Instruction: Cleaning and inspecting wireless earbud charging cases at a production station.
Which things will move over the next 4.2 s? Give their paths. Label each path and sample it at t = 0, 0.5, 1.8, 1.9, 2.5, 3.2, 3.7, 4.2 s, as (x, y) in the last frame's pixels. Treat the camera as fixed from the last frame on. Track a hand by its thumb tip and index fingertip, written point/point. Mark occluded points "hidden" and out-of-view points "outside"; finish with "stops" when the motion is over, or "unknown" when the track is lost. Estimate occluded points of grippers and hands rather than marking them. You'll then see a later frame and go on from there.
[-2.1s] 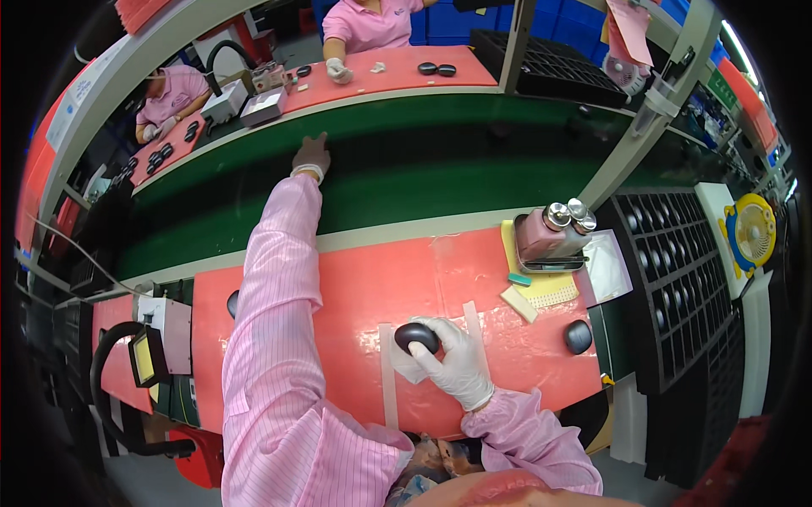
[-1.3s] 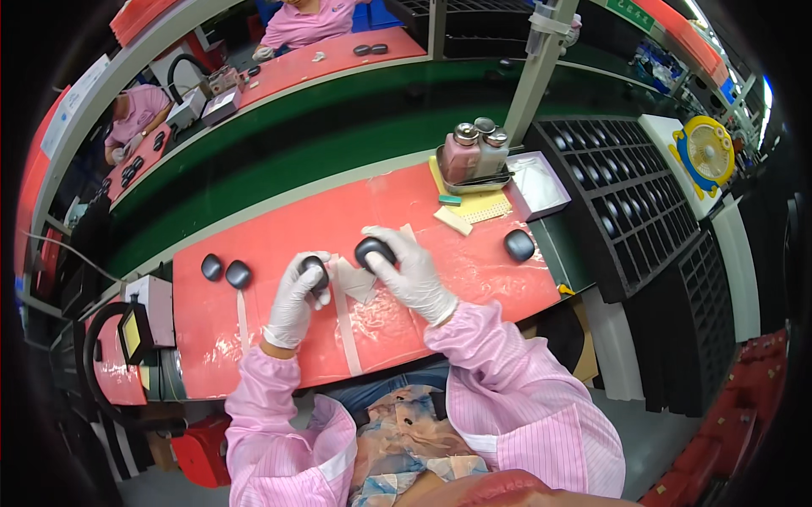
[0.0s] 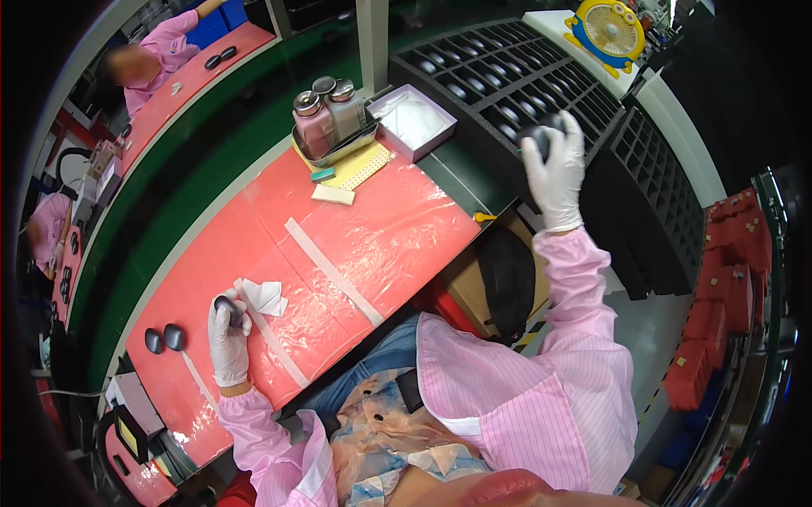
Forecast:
dark grey earbud case: (535, 142) (540, 167) stops
dark grey earbud case: (556, 125) (551, 157) stops
dark grey earbud case: (227, 311) (229, 310) (260, 262) (247, 265) (243, 263) (244, 272) (240, 255) (245, 248)
dark grey earbud case: (178, 138) (178, 138) (178, 138) (178, 138) (178, 138) (178, 138) (178, 138) (204, 136)
left hand: (222, 306)/(232, 293) (231, 307)/(232, 286) (266, 278)/(251, 262) (260, 276)/(249, 265) (255, 275)/(244, 262) (256, 285)/(239, 270) (194, 160)/(174, 150) (216, 147)/(206, 136)
right hand: (525, 142)/(541, 133) (455, 171)/(446, 157) (246, 249)/(247, 242) (246, 246)/(246, 245) (245, 265)/(242, 250) (243, 275)/(239, 263) (240, 250)/(240, 247) (245, 241)/(246, 244)

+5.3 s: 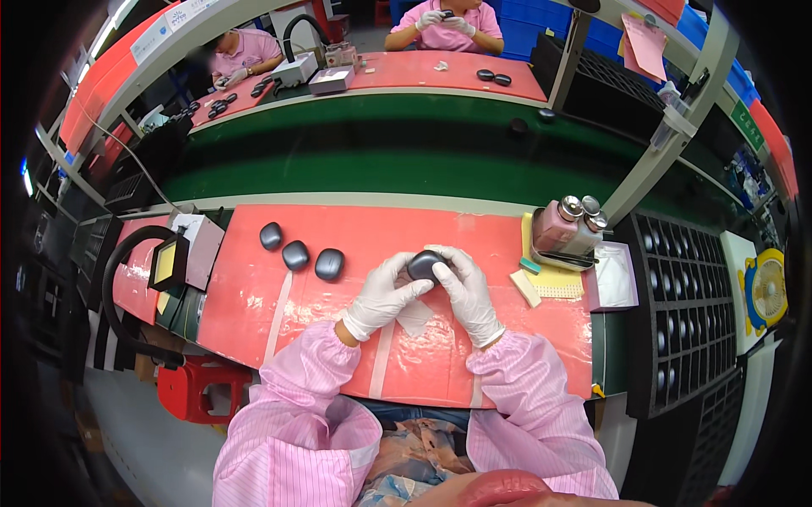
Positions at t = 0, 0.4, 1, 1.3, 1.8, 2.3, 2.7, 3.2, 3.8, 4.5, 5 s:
dark grey earbud case: (426, 265) (423, 270) (423, 271) (420, 271) (442, 253) (438, 252) (436, 251) (442, 248) (428, 274) (430, 273) (434, 287)
dark grey earbud case: (518, 127) (518, 127) (518, 127) (518, 127) (518, 127) (494, 133) (483, 136) (367, 252) (358, 251) stops
left hand: (429, 284)/(425, 262) (424, 287)/(421, 270) (426, 292)/(420, 268) (422, 292)/(416, 264) (451, 194)/(452, 160) (494, 133)/(490, 104) (479, 152)/(483, 137) (380, 262)/(382, 229) (426, 293)/(424, 272) (428, 294)/(428, 268) (428, 303)/(428, 279)
right hand: (440, 263)/(432, 251) (434, 268)/(429, 253) (427, 275)/(426, 259) (424, 276)/(423, 261) (452, 246)/(439, 246) (437, 257)/(435, 250) (444, 243)/(433, 243) (451, 241)/(444, 236) (436, 267)/(428, 259) (451, 260)/(435, 255) (454, 261)/(437, 261)

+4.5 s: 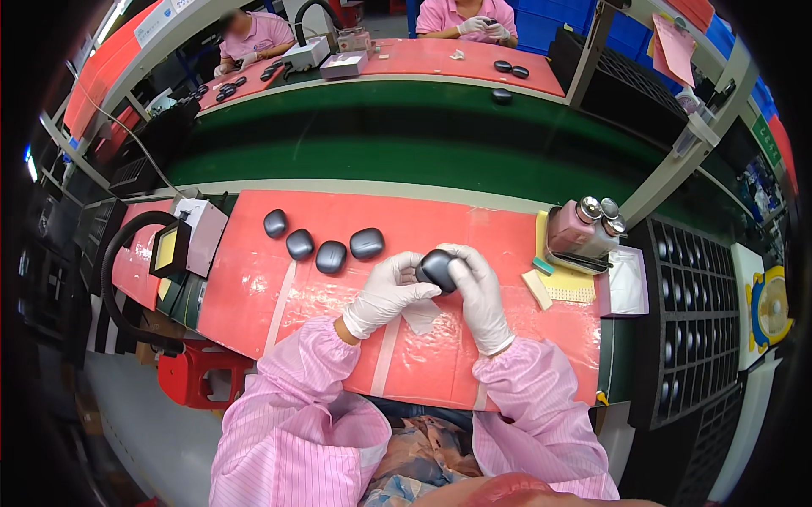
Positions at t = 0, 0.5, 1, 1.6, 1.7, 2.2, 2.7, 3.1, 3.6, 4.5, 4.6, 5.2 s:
dark grey earbud case: (439, 270) (443, 286) (425, 311) (383, 370) (381, 374) (373, 381) (373, 373) (378, 383) (365, 361) (361, 375) (367, 381) (354, 365)
white cleaning cloth: (421, 316) (421, 316) (421, 316) (421, 316) (421, 316) (421, 316) (421, 316) (421, 316) (421, 316) (421, 316) (421, 316) (403, 306)
left hand: (436, 292)/(437, 264) (436, 301)/(437, 276) (423, 324)/(421, 300) (386, 394)/(385, 364) (382, 394)/(380, 365) (374, 401)/(368, 367) (374, 397)/(370, 367) (377, 403)/(372, 375) (364, 376)/(365, 357) (366, 393)/(361, 374) (368, 394)/(364, 377) (353, 378)/(357, 360)
right hand: (462, 258)/(446, 251) (465, 259)/(447, 258) (440, 280)/(422, 275) (393, 352)/(381, 343) (389, 351)/(377, 342) (377, 376)/(361, 355) (382, 368)/(372, 355) (384, 369)/(376, 355) (404, 369)/(392, 350) (357, 363)/(357, 354) (361, 351)/(360, 354) (385, 351)/(374, 337)

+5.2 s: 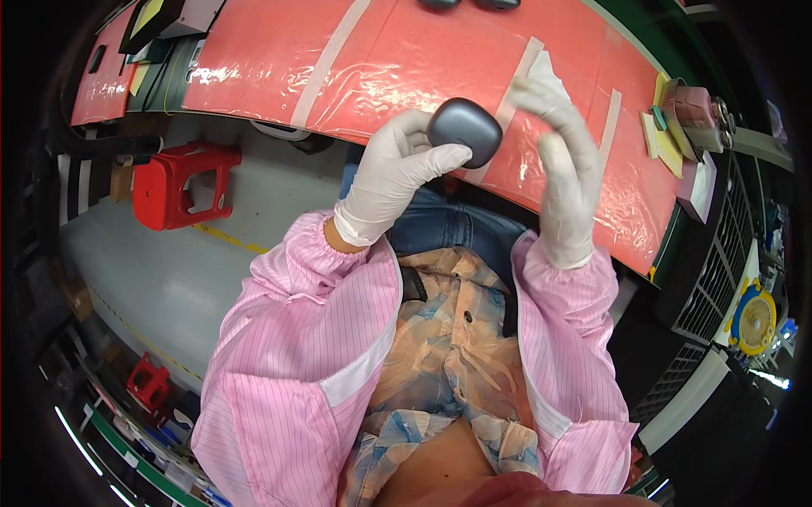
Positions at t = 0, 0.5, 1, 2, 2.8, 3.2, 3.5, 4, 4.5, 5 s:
dark grey earbud case: (464, 132) (458, 124) (471, 128) (472, 133) (553, 158) (560, 158) (535, 144) stops
white cleaning cloth: (543, 79) (468, 116) (490, 138) (493, 103) (577, 96) stops
black tweezers: hidden hidden hidden hidden hidden (696, 158) (719, 181) (701, 214) (686, 193) (686, 190)
left hand: (467, 150)/(464, 128) (469, 139)/(467, 115) (475, 138)/(473, 118) (475, 142)/(469, 120) (553, 180)/(546, 139) (561, 173)/(553, 137) (533, 153)/(542, 132) (532, 150)/(538, 128) (534, 153)/(538, 130) (546, 155)/(549, 119)
right hand: (546, 122)/(519, 99) (488, 134)/(473, 114) (503, 154)/(482, 131) (516, 110)/(509, 100) (695, 162)/(703, 146) (697, 163)/(702, 156) (720, 207)/(719, 198) (697, 201)/(696, 196) (686, 182)/(678, 179) (685, 180)/(677, 177)

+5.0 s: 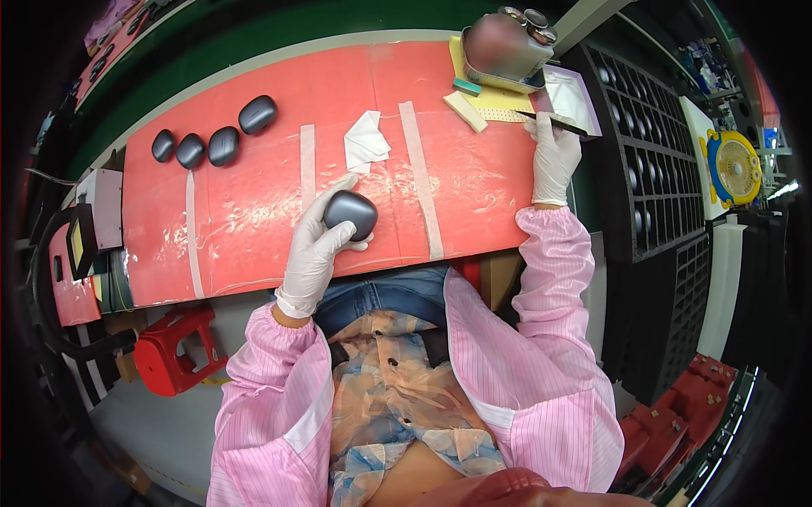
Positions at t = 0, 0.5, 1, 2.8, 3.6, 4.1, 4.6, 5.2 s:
black tweezers: (553, 122) (556, 125) (559, 123) (436, 201) (443, 207) (431, 228) (443, 194) (437, 193)
left hand: (353, 222)/(351, 183) (354, 225)/(355, 188) (355, 221)/(356, 186) (366, 222)/(367, 187) (366, 225)/(364, 189) (360, 218)/(365, 189) (359, 219)/(358, 183) (363, 221)/(357, 182)
right hand: (543, 114)/(538, 116) (549, 115)/(542, 118) (546, 113)/(546, 110) (415, 201)/(423, 192) (419, 209)/(431, 197) (404, 223)/(412, 217) (424, 194)/(429, 183) (413, 195)/(417, 189)

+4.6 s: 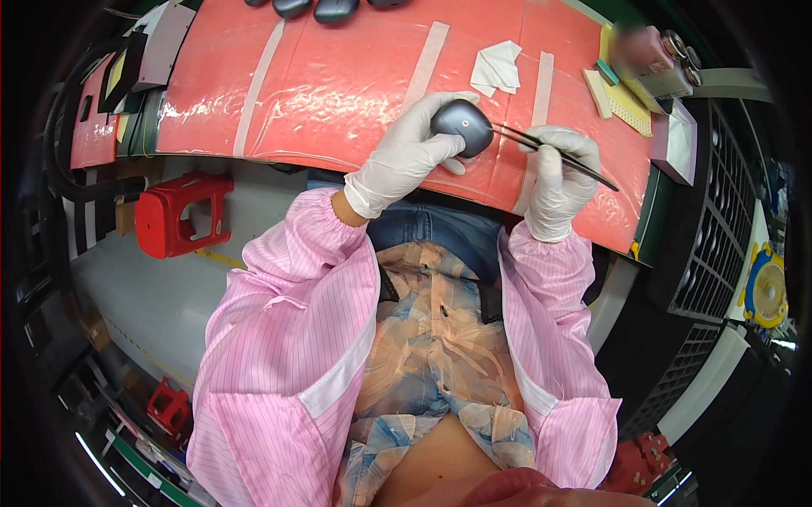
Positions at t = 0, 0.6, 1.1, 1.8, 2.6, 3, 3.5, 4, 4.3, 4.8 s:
dark grey earbud case: (461, 128) (464, 129) (465, 129) (464, 130) (448, 131) (442, 91) hidden hidden hidden hidden
black tweezers: (556, 155) (550, 151) (552, 152) (562, 158) (690, 120) (674, 116) (647, 93) stops
left hand: (461, 137)/(471, 103) (463, 141)/(471, 101) (466, 140)/(472, 102) (473, 133)/(475, 108) (456, 117)/(465, 110) (454, 97)/(461, 70) unknown
right hand: (542, 145)/(552, 138) (531, 140)/(537, 137) (531, 141)/(540, 137) (543, 149)/(559, 143) (672, 94)/(673, 91) (671, 109)/(689, 111) (519, 34)/(521, 21) (520, 37)/(515, 29) stops

